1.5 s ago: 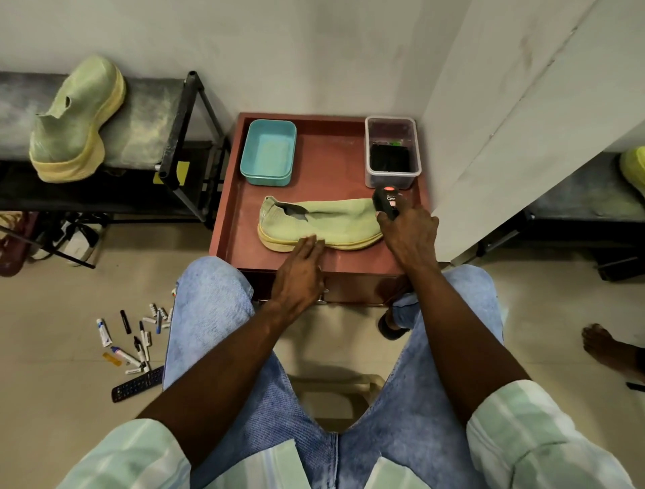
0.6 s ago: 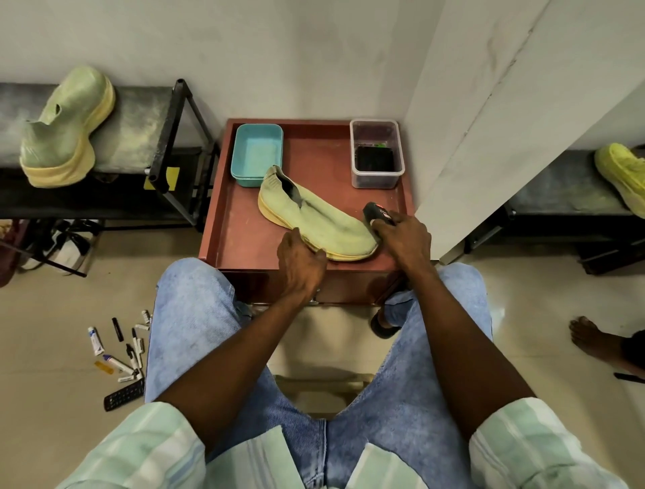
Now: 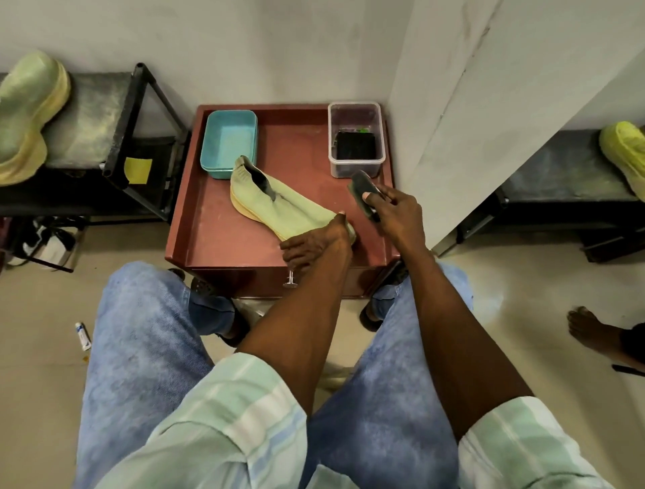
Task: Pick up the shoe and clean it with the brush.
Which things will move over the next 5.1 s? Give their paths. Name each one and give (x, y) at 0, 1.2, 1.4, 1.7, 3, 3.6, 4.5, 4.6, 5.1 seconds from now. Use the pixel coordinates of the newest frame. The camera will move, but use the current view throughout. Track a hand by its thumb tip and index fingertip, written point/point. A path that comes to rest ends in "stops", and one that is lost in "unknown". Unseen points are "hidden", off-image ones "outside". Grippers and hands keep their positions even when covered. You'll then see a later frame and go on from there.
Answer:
pale green slip-on shoe with yellow sole: (288, 211) (305, 225) (291, 215) (274, 218) (274, 207) stops
black shoe brush with red label: (367, 195) (350, 205) (330, 211) (313, 220) (264, 238) (292, 221) (248, 255) (249, 255) (233, 267)
left hand: (333, 208)/(314, 231) (282, 237)/(281, 238) (263, 212)/(261, 220) (258, 200)/(259, 205) (223, 240)/(220, 245) stops
right hand: (368, 194)/(372, 187) (353, 212)/(354, 201) (336, 222)/(338, 202) (316, 233)/(320, 210) (258, 263)/(268, 227) (279, 242)/(296, 210) (250, 277)/(254, 238) (251, 277)/(251, 237) (240, 286)/(241, 249)

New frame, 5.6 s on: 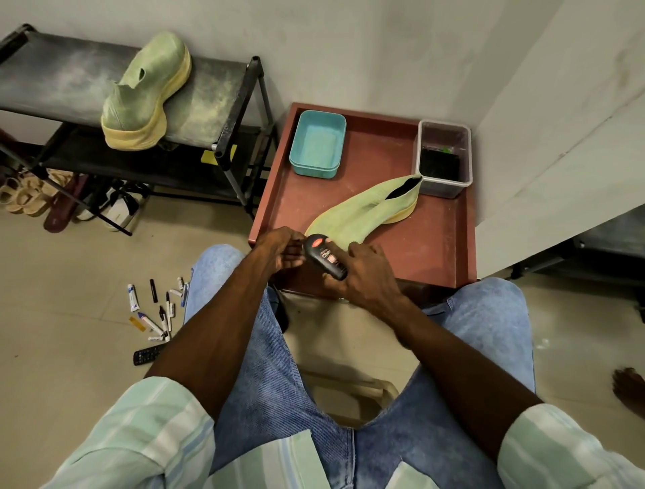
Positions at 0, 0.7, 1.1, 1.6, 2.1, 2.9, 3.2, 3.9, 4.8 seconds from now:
black shoe brush with red label: (326, 256) (310, 270) (349, 243) (359, 235) (334, 250) (337, 238) (372, 208) (351, 212) (368, 216)
left hand: (307, 241)/(307, 246) (311, 242)/(306, 244) (306, 237)/(304, 240) (304, 234)/(301, 238) (303, 232)/(299, 236) stops
right hand: (332, 269)/(341, 240) (317, 288)/(319, 250) (344, 262)/(366, 233) (343, 259)/(366, 226) (332, 268)/(350, 231) (334, 251)/(347, 226) (358, 224)/(379, 215) (348, 221)/(366, 221) (356, 235)/(369, 213)

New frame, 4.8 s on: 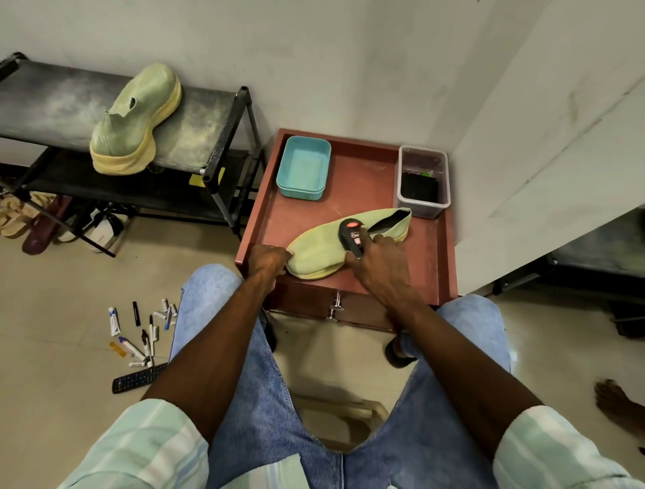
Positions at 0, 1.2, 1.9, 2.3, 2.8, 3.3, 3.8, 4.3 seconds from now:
pale green slip-on shoe with yellow sole: (341, 240) (339, 239) (349, 237) (354, 237) (354, 242) (350, 238) (344, 251) (344, 250)
black shoe brush with red label: (353, 237) (363, 236) (316, 255) (339, 246) (324, 253) (336, 249) (360, 235) (356, 239)
left hand: (290, 252)/(285, 256) (288, 255)/(288, 259) (282, 254)/(285, 258) (283, 255)/(282, 259) (287, 259)/(284, 262) stops
right hand: (342, 256)/(354, 234) (359, 250)/(377, 228) (313, 274)/(326, 246) (332, 256)/(348, 233) (324, 265)/(335, 245) (335, 254)/(342, 245) (353, 244)/(368, 240) (350, 250)/(367, 236)

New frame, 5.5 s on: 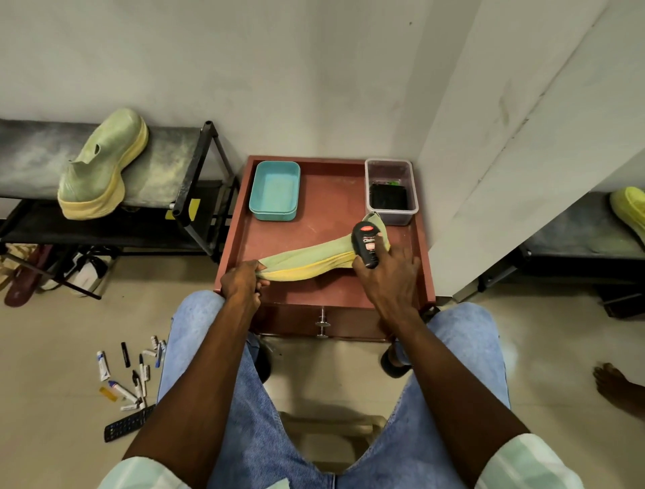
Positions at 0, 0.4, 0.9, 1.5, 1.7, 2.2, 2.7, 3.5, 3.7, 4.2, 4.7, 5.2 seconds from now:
pale green slip-on shoe with yellow sole: (326, 256) (326, 247) (324, 246) (324, 255) (323, 254) (319, 255) (317, 253) (315, 255) (315, 254) (315, 255) (315, 255) (313, 260)
black shoe brush with red label: (367, 243) (367, 238) (366, 237) (327, 252) (367, 235) (351, 246) (385, 238) (377, 237) (383, 242) (393, 242) (371, 239) (360, 240)
left hand: (261, 267)/(264, 270) (259, 249)/(262, 261) (300, 277)/(303, 254) (303, 289)/(307, 271) (301, 293)/(305, 271) (292, 289)/(298, 264) (284, 282)/(290, 260) (280, 284)/(287, 262) (281, 283)/(287, 262) (281, 288)/(288, 266) (282, 289)/(289, 266) (288, 305)/(294, 280)
right hand: (359, 257)/(380, 237) (360, 251)/(381, 233) (357, 249)/(379, 231) (333, 259)/(348, 240) (350, 251)/(369, 234) (353, 261)/(370, 239) (370, 256)/(390, 241) (367, 257)/(385, 242) (378, 256)/(399, 246) (382, 255)/(403, 248) (363, 255)/(382, 240) (351, 253)/(375, 242)

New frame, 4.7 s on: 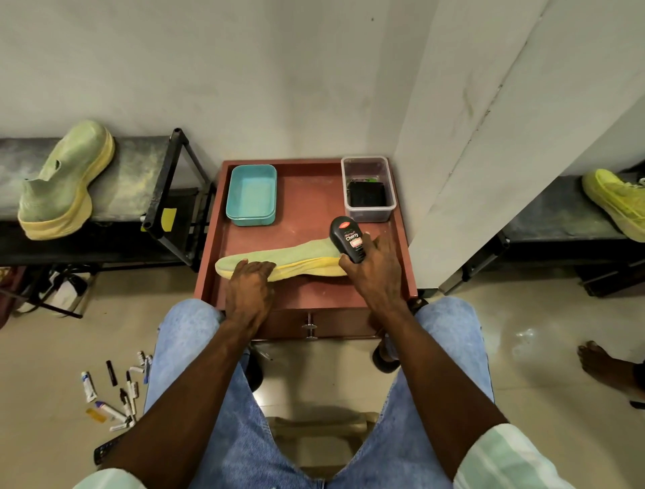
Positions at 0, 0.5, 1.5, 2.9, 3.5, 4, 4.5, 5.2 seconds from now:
pale green slip-on shoe with yellow sole: (294, 259) (292, 264) (294, 263) (304, 284) (300, 285) (298, 285) stops
black shoe brush with red label: (349, 239) (337, 241) (348, 239) (370, 260) (372, 274) (360, 274) (381, 274) (375, 268)
left hand: (263, 296)/(269, 272) (270, 312)/(275, 286) (270, 304)/(277, 280) (363, 272)/(351, 289) (345, 290)/(342, 289) (343, 288)/(340, 286) (342, 288)/(340, 288) (338, 280)/(335, 280)
right hand: (341, 256)/(360, 239) (330, 254)/(354, 242) (344, 255)/(365, 238) (374, 256)/(371, 259) (370, 287)/(379, 269) (360, 288)/(369, 270) (374, 279)/(383, 268) (363, 277)/(372, 266)

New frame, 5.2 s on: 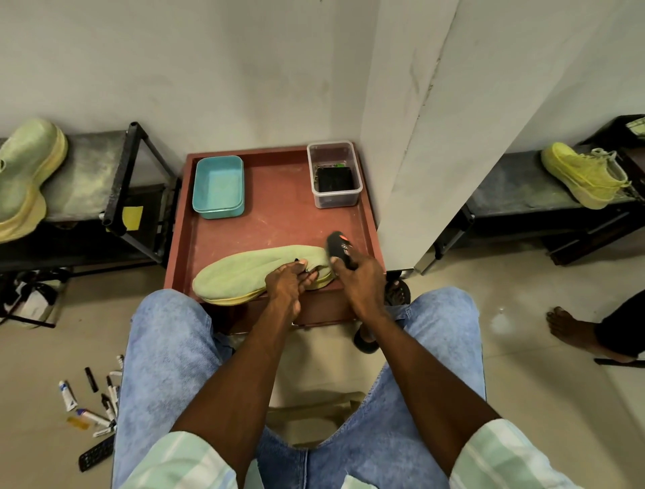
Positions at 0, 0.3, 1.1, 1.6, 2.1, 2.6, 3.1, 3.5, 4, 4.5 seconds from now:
pale green slip-on shoe with yellow sole: (264, 271) (264, 271) (263, 271) (263, 268) (265, 264) (266, 264) (268, 261) (273, 258) stops
black shoe brush with red label: (342, 250) (341, 252) (333, 246) (319, 245) (314, 248) (299, 241) (305, 242) (322, 254) (332, 252) (343, 252)
left hand: (307, 265)/(304, 264) (307, 264)/(305, 264) (308, 265)/(305, 264) (310, 265)/(308, 267) (307, 274)/(309, 275) (302, 279)/(304, 281) (302, 278)/(302, 283) (302, 280)/(302, 284) (284, 274)/(285, 284) (298, 304)/(288, 294)
right hand: (330, 259)/(339, 248) (331, 257)/(343, 244) (327, 254)/(335, 241) (324, 246)/(328, 239) (315, 251)/(319, 240) (299, 250)/(302, 238) (305, 240)/(312, 237) (324, 262)/(330, 253) (328, 254)/(341, 262) (331, 267)/(354, 254)

